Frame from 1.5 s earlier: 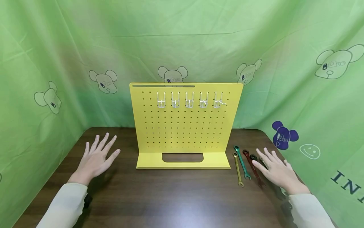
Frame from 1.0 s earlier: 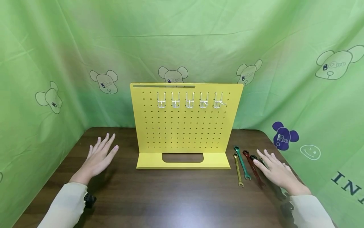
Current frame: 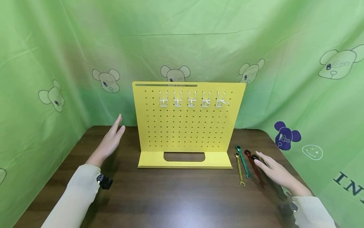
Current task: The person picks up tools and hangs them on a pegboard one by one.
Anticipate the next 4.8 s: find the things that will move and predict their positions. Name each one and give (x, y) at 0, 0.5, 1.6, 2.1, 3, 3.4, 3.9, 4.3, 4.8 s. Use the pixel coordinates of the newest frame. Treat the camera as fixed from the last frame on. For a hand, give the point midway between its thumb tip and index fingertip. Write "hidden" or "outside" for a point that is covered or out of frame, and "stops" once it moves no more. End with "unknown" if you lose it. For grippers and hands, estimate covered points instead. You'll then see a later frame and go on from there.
small gold wrench: (239, 169) (239, 169) (239, 169) (239, 169) (240, 169) (240, 169) (242, 168) (242, 167) (240, 159)
left hand: (132, 119) (142, 106) (147, 86) stops
right hand: (265, 157) (263, 160) (254, 167) (249, 167) (250, 169) (252, 168) (251, 168) (250, 166) (246, 158)

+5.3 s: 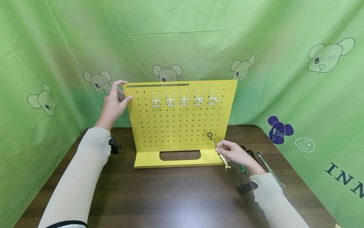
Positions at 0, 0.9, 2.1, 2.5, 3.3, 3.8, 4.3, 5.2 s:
small gold wrench: (219, 151) (179, 134) (163, 124) (159, 121) (157, 117) stops
right hand: (225, 150) (186, 133) (170, 122) (168, 120) (171, 122) (180, 131) (198, 141) (239, 150)

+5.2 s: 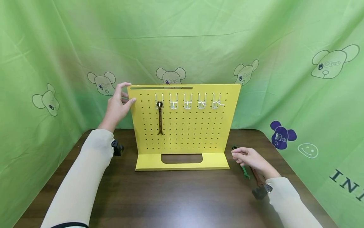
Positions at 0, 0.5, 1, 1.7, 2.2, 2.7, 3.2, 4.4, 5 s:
green wrench: (242, 166) (242, 166) (240, 162) (242, 161) (243, 162) (244, 162) (244, 161) (220, 149) (199, 139)
right hand: (241, 154) (249, 159) (248, 161) (249, 162) (250, 162) (250, 161) (250, 159) (228, 148) (206, 138)

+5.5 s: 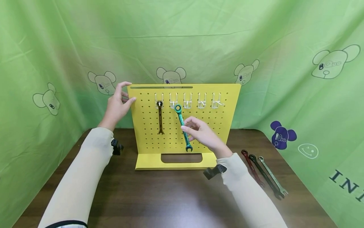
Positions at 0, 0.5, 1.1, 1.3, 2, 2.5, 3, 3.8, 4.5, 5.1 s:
green wrench: (184, 128) (180, 126) (176, 124) (174, 122) stops
right hand: (192, 127) (188, 125) (184, 123) (182, 122) (185, 123) (193, 129) (212, 136) (254, 155) (261, 166) (261, 167)

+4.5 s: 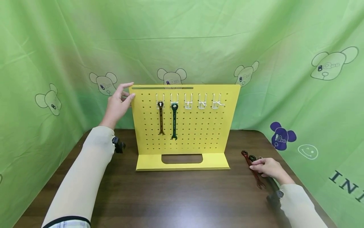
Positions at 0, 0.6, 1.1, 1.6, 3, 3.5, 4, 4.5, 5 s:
red wrench: (253, 169) (252, 169) (255, 167) (255, 161) (212, 135) (197, 126) (194, 126) (190, 122) (188, 121)
right hand: (261, 166) (260, 168) (261, 166) (260, 158) (218, 132) (203, 124) (200, 123) (197, 121) (197, 121)

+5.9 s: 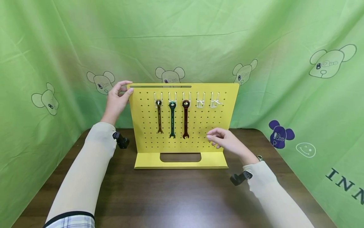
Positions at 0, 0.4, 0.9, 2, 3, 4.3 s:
black wrench: (264, 174) (264, 174) (264, 174) (264, 174) (267, 175) (245, 153)
right hand: (217, 136) (236, 145) (259, 157) (267, 168) (268, 168) (250, 144)

